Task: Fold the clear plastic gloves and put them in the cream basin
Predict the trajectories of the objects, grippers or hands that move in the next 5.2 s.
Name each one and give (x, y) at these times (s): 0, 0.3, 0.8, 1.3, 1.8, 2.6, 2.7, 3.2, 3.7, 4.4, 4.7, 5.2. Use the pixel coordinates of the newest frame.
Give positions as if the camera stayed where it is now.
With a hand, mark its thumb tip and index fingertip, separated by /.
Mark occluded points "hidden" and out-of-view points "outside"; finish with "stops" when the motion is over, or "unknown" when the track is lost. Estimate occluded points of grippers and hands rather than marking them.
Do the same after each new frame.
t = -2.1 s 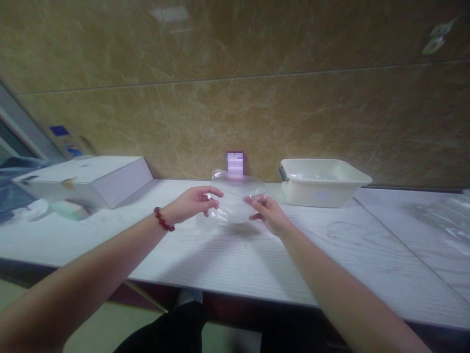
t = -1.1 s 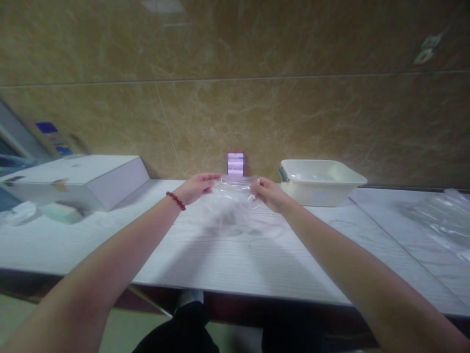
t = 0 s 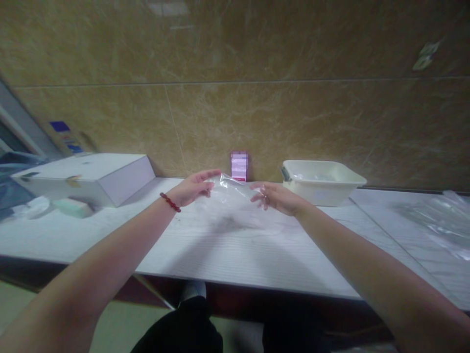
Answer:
clear plastic glove: (234, 202) (234, 206) (237, 184) (239, 168) (239, 202) (241, 217) (241, 219) (242, 217) (240, 219) (237, 218) stops
left hand: (216, 185)/(222, 173) (217, 186)/(224, 172) (220, 164)/(217, 151) (220, 164)/(220, 157) (226, 215)/(229, 204) (228, 241)/(233, 241) (226, 244)/(233, 243) (246, 248)/(249, 237) (268, 267)/(266, 242) (268, 271)/(268, 244) stops
right hand: (259, 191)/(251, 188) (255, 180)/(253, 181) (253, 163)/(254, 160) (255, 164)/(252, 163) (260, 216)/(254, 216) (265, 242)/(256, 239) (266, 245)/(256, 240) (271, 217)/(262, 213) (242, 228)/(234, 223) (249, 219)/(242, 205) (250, 212)/(245, 199) (256, 196)/(254, 187)

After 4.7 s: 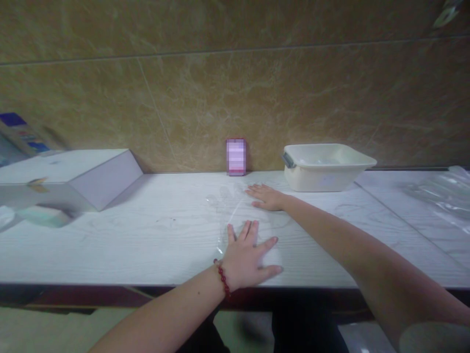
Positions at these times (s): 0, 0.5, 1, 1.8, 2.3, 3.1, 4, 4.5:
left hand: (282, 272)/(277, 239) (282, 272)/(277, 240) (281, 272)/(277, 239) (280, 272)/(277, 239) (277, 261)/(269, 234) (242, 214)/(248, 208) (227, 212)/(234, 192) (219, 186)/(218, 178)
right hand: (253, 205)/(246, 191) (257, 187)/(254, 178) (232, 222)/(226, 210) (227, 197)/(228, 184) (246, 186)/(245, 175) (239, 234)/(238, 215) (239, 233)/(238, 214) unknown

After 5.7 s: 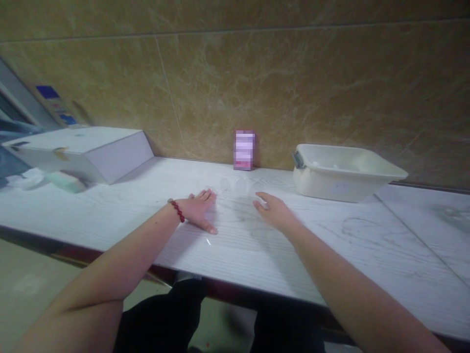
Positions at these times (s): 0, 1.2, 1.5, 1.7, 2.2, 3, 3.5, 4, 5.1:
left hand: (212, 232)/(216, 194) (268, 232)/(267, 213) (267, 231)/(267, 214) (267, 232)/(267, 214) (266, 233)/(267, 215) (265, 234)/(267, 214) (265, 234)/(267, 214) (265, 234)/(267, 215) (249, 198)/(252, 196)
right hand: (255, 203)/(255, 194) (280, 201)/(282, 201) (277, 200)/(278, 203) (277, 204)/(280, 199) (273, 208)/(285, 201) (277, 205)/(279, 204) (279, 204)/(279, 205) (276, 196)/(280, 200) (272, 194)/(276, 200)

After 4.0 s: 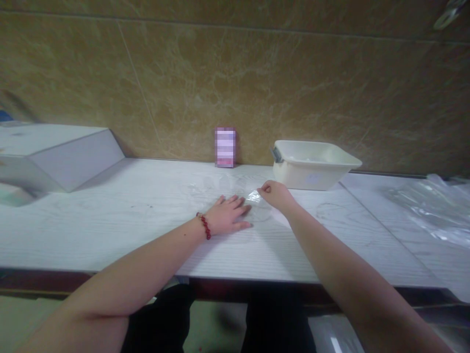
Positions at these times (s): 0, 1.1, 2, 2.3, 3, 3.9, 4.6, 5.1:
left hand: (250, 226)/(252, 208) (233, 194)/(236, 192) (237, 192)/(242, 189) (237, 189)/(243, 188) (239, 190)/(242, 195) (230, 202)/(233, 196) (230, 204)/(234, 195) (226, 203)/(231, 196)
right hand: (259, 190)/(262, 193) (254, 188)/(259, 193) (248, 192)/(253, 195) (247, 195)/(249, 197) (244, 200)/(244, 200) (249, 208)/(246, 200) (249, 214)/(244, 203) (250, 216)/(244, 202)

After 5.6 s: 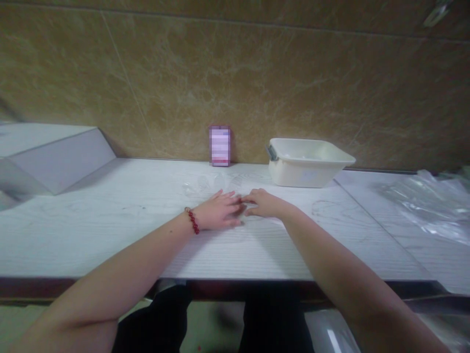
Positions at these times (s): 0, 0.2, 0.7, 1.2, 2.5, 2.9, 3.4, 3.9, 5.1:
left hand: (239, 222)/(246, 207) (240, 228)/(246, 208) (228, 224)/(238, 208) (217, 219)/(227, 210) (187, 182)/(189, 179) (177, 185)/(174, 180) (188, 188)/(186, 189) (188, 184)/(187, 184) (194, 186)/(189, 176)
right hand: (246, 215)/(240, 203) (246, 215)/(239, 202) (246, 216)/(240, 200) (246, 215)/(240, 200) (248, 217)/(239, 201) (246, 203)/(243, 203) (247, 197)/(245, 199) (246, 198)/(244, 201) (199, 180)/(191, 172)

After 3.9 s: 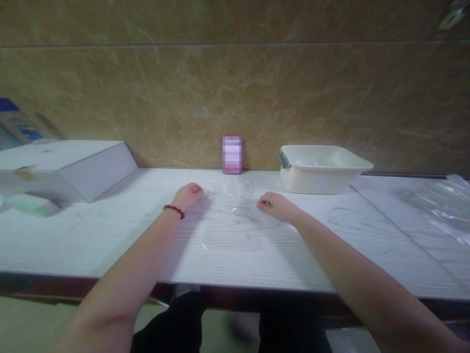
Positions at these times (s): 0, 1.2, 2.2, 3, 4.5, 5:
left hand: (203, 192)/(202, 192) (209, 194)/(204, 184) (212, 204)/(210, 187) (212, 206)/(213, 195) (210, 200)/(212, 197) (210, 205)/(214, 198)
right hand: (259, 206)/(258, 208) (213, 188)/(206, 180) (216, 187)/(214, 187) (229, 196)/(224, 196) (233, 198)/(226, 199) (234, 197)/(227, 198)

